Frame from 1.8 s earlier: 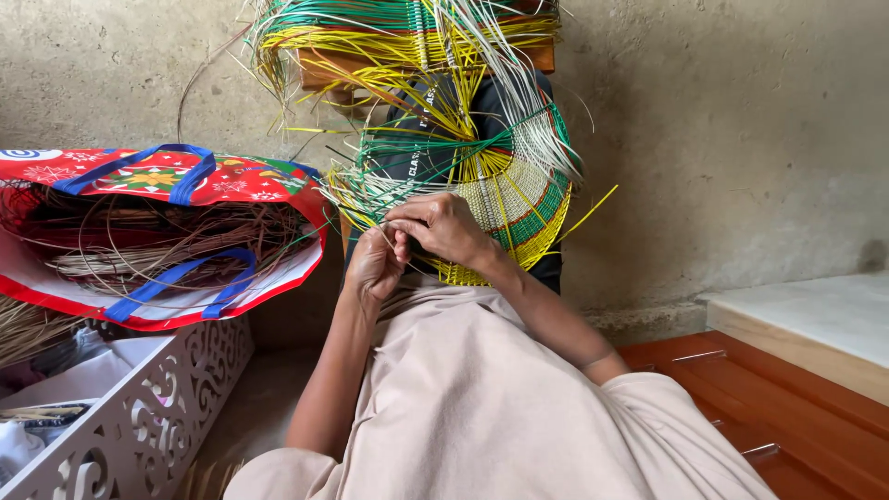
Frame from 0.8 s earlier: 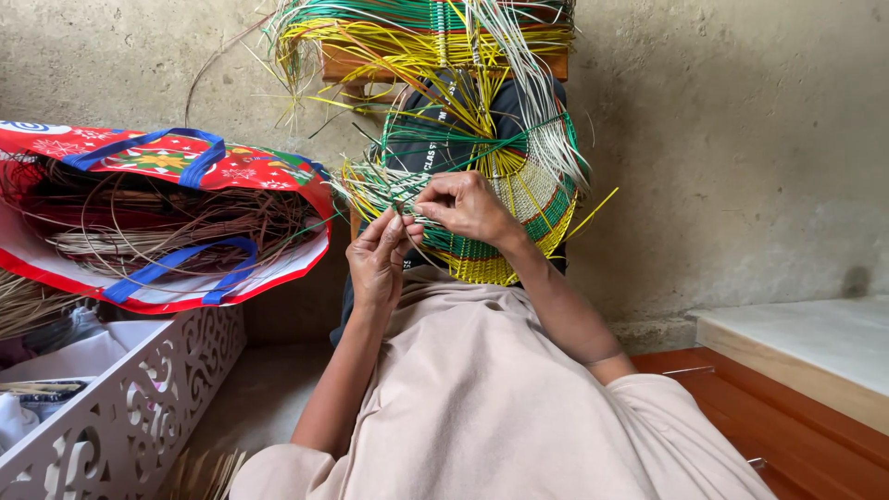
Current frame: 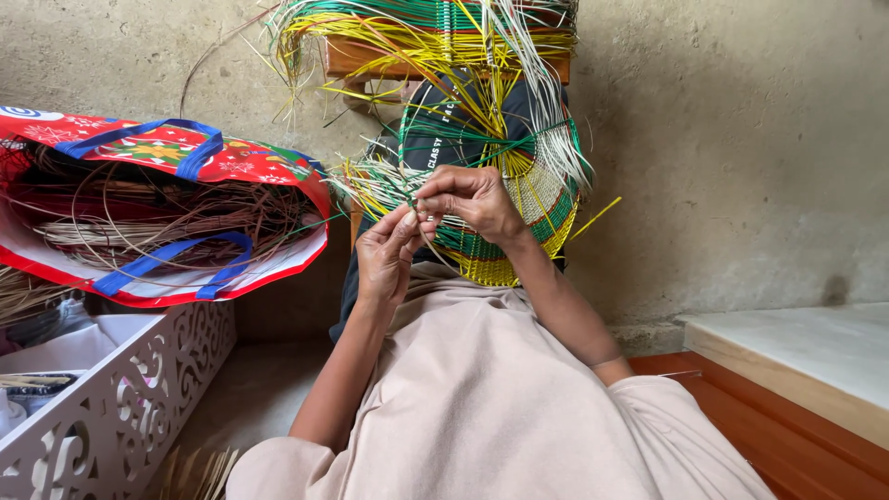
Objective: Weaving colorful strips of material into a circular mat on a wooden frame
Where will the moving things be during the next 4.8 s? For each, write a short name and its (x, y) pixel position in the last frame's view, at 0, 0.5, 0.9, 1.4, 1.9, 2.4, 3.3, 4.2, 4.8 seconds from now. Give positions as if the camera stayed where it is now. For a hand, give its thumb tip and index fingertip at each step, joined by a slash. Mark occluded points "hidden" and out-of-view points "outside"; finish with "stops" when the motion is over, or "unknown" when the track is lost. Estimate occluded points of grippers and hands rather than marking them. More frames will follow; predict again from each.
circular woven mat with loose strips: (486, 181) (487, 181) (487, 178) (487, 176) (487, 176) (483, 176) (506, 182) (499, 201) (491, 196)
left hand: (412, 219)/(412, 204) (414, 218)/(416, 203) (411, 219)/(407, 207) (420, 222)/(413, 208) (422, 221)/(417, 208) (423, 223)/(418, 210) (414, 230)/(413, 221) (390, 234)/(394, 239) (376, 197)/(376, 202)
right hand: (426, 200)/(421, 194) (433, 201)/(434, 207) (423, 222)/(431, 229) (429, 223)/(441, 230) (427, 226)/(436, 234) (426, 219)/(435, 229) (382, 196)/(390, 196) (339, 204)/(345, 193) (436, 259)/(441, 254)

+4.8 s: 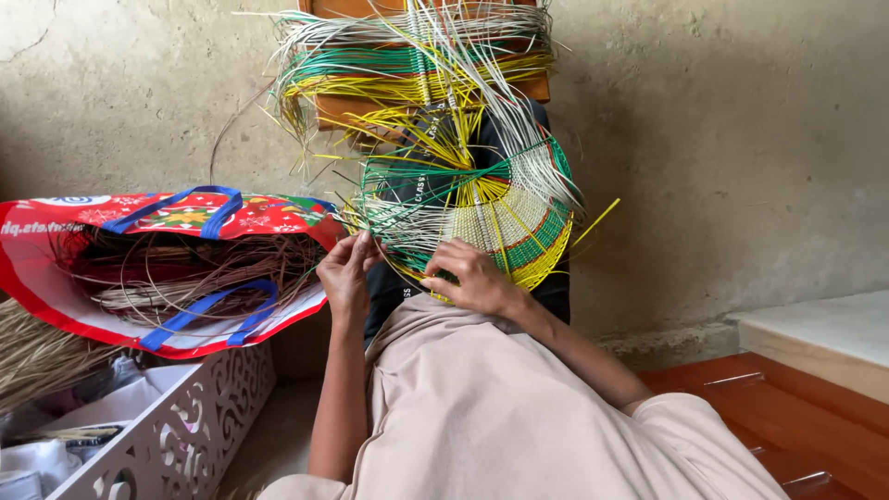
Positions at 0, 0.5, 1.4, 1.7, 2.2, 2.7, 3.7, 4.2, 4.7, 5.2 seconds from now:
circular woven mat with loose strips: (472, 212) (467, 217) (471, 201) (478, 197) (465, 206) (465, 208) (460, 215) stops
left hand: (363, 232)/(366, 236) (366, 239)/(369, 245) (351, 109)/(348, 110) (464, 120)/(465, 117) (493, 149)/(488, 151) (492, 157)/(492, 153) (489, 169)/(487, 172) (492, 154)/(486, 159) stops
right hand: (422, 281)/(428, 275) (389, 276)/(399, 278) (559, 190)/(553, 189) (587, 152)/(583, 146) (557, 165)/(559, 143) (560, 152)/(561, 123) (487, 144)/(501, 137) (497, 168)/(507, 159) (496, 156)/(503, 147) (495, 153)/(503, 147)

